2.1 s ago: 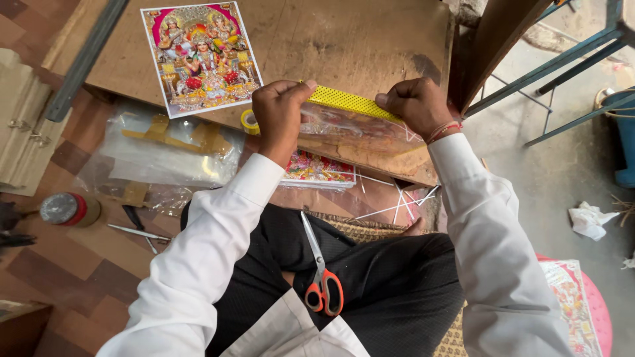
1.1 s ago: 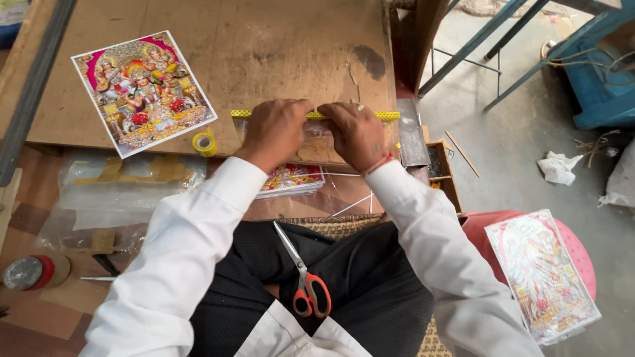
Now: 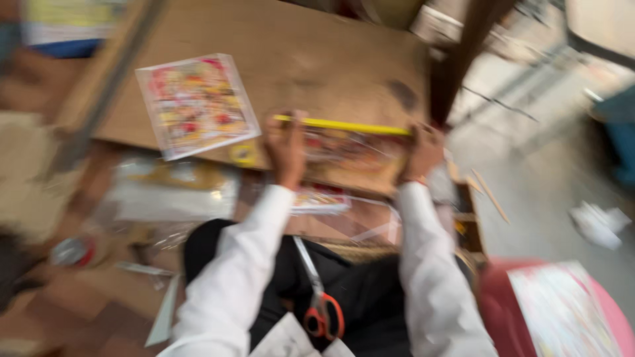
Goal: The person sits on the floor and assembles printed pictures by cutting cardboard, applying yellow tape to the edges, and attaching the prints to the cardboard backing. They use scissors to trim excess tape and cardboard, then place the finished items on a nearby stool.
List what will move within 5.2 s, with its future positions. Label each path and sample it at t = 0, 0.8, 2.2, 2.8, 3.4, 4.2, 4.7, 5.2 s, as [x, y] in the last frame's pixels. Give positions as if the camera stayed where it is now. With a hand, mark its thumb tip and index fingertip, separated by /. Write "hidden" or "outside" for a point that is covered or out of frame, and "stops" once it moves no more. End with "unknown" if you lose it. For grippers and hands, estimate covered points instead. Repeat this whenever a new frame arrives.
deity picture with yellow taped border: [347, 145] [352, 139] [353, 144] [343, 139] [355, 139] [358, 132] [355, 198] [330, 191]
left hand: [296, 117]/[293, 116] [302, 111]/[292, 115] [334, 120]/[329, 109] [391, 135]/[389, 127] [295, 103]/[270, 94] [302, 128]/[299, 129] [294, 187]/[317, 181] [252, 188]/[285, 170]
right hand: [418, 123]/[420, 121] [395, 126]/[398, 120] [416, 126]/[406, 120] [423, 120]/[406, 122] [423, 120]/[411, 113] [403, 146]/[400, 148] [378, 190]/[424, 164] [323, 243]/[356, 193]

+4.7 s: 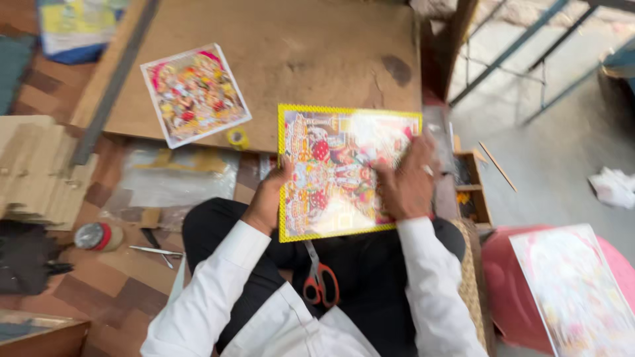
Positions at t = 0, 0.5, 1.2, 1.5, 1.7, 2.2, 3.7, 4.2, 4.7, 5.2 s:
deity picture with yellow taped border: [347, 171] [321, 165] [354, 91] [362, 45] [373, 26] [373, 29] [373, 29] [365, 27] [368, 34] [381, 53]
left hand: [285, 163]/[310, 157] [241, 163]/[275, 146] [239, 136]/[258, 140] [256, 139]/[268, 142] [260, 139]/[271, 141] [262, 142]/[267, 145] [242, 142]/[238, 137] [242, 138]/[242, 136] [245, 137]/[246, 136] [248, 139]/[249, 137]
right hand: [371, 163]/[416, 133] [316, 215]/[346, 164] [410, 120]/[401, 122] [408, 51]/[398, 54] [418, 42]/[416, 42] [334, 202]/[349, 145] [428, 63]/[423, 77] [413, 57]/[411, 56] [365, 71]/[367, 70] [319, 144]/[315, 141]

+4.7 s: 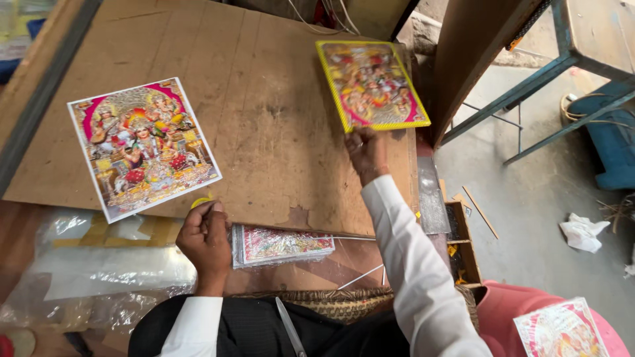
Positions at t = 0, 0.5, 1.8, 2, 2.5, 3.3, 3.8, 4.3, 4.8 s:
deity picture with yellow taped border: [371, 85] [381, 104] stops
plain cardboard backing sheet: hidden hidden outside outside outside outside [326, 195] [304, 194] [328, 191]
orange-handled scissors: [294, 335] [294, 335] [307, 353] [309, 355] [312, 350] outside stops
left hand: [216, 207]/[217, 203] [220, 206]/[221, 202] [107, 198]/[83, 208] [112, 217]/[97, 218] outside outside [265, 226]/[246, 219] [191, 215]/[168, 216] [107, 183]/[107, 189]
right hand: [360, 120]/[362, 119] [309, 210]/[303, 204] outside outside [312, 342]/[317, 330] [323, 299]/[357, 260] [376, 206]/[373, 227] [319, 264]/[327, 224] [307, 262]/[317, 240]

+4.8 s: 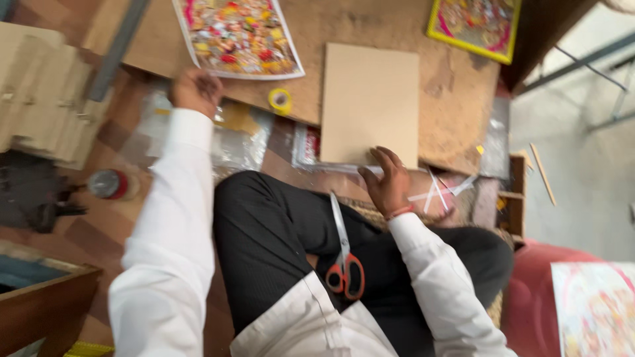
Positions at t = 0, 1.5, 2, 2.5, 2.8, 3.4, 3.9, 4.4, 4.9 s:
deity print with white border: [238, 30] [351, 126] [348, 134] [349, 137] [349, 137] [357, 139] stops
orange-handled scissors: [343, 250] [391, 234] [387, 234] [386, 235] [385, 234] [392, 227] [394, 222] [399, 211] [398, 210]
left hand: [200, 62]/[199, 67] [387, 177]/[388, 176] [380, 185]/[382, 186] [380, 190]/[381, 186] [381, 189]/[381, 187] [384, 197]/[386, 194] stops
right hand: [360, 169]/[373, 151] [392, 242]/[376, 238] [384, 243]/[375, 236] [377, 246]/[374, 235] [373, 248]/[374, 236] [383, 233]/[379, 226] [386, 228]/[380, 223] [399, 213]/[388, 222] [397, 212]/[388, 221]

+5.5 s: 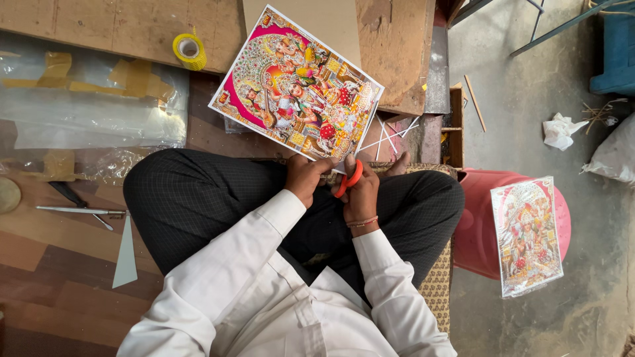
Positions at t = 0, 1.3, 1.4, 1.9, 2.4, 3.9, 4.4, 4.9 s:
deity print with white border: [296, 91] [292, 64] [292, 66] [299, 72] [299, 75] [304, 81] [308, 88] [307, 87]
orange-handled scissors: [356, 156] [351, 165] [349, 176] [339, 181] [339, 179] [344, 171] [350, 163] [350, 161]
left hand: [335, 160]/[332, 153] [288, 132]/[288, 128] [314, 138]/[316, 135] [326, 130]/[322, 122] [328, 130]/[324, 122] [327, 142]/[326, 134] [330, 153]/[326, 142] [331, 155]/[326, 143]
right hand: [352, 156]/[344, 168] [348, 173]/[336, 173] [347, 188]/[332, 183] [340, 193]/[326, 192] [337, 188]/[327, 190] [339, 176]/[330, 179] [348, 167]/[338, 178] [347, 167]/[339, 179]

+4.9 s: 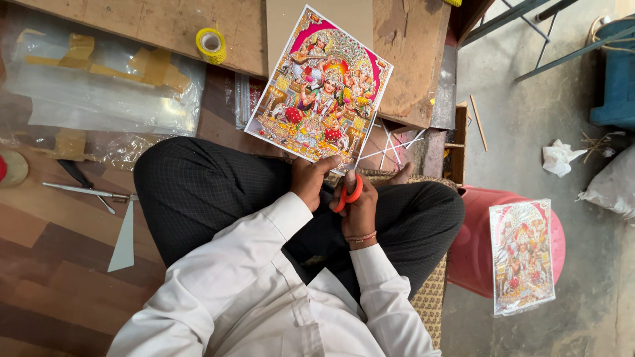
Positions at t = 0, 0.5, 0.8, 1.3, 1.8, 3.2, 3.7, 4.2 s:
deity print with white border: [319, 91] [324, 99] [323, 100] [323, 103] [323, 109] [303, 90] [309, 62] [319, 54]
orange-handled scissors: [355, 167] [363, 158] [368, 152] [371, 149] [376, 145] [389, 155] [355, 163] [346, 145]
left hand: [337, 159]/[333, 147] [339, 164]/[335, 149] [337, 165]/[335, 150] [337, 167]/[335, 153] [337, 174]/[334, 162] [324, 157]/[320, 152] [307, 145]/[297, 115] [281, 122]/[288, 94]
right hand: [352, 172]/[343, 183] [361, 162]/[350, 172] [365, 158]/[351, 168] [367, 153]/[356, 167] [372, 148]/[362, 161] [380, 155]/[368, 163] [349, 157]/[346, 164] [339, 141]/[345, 143]

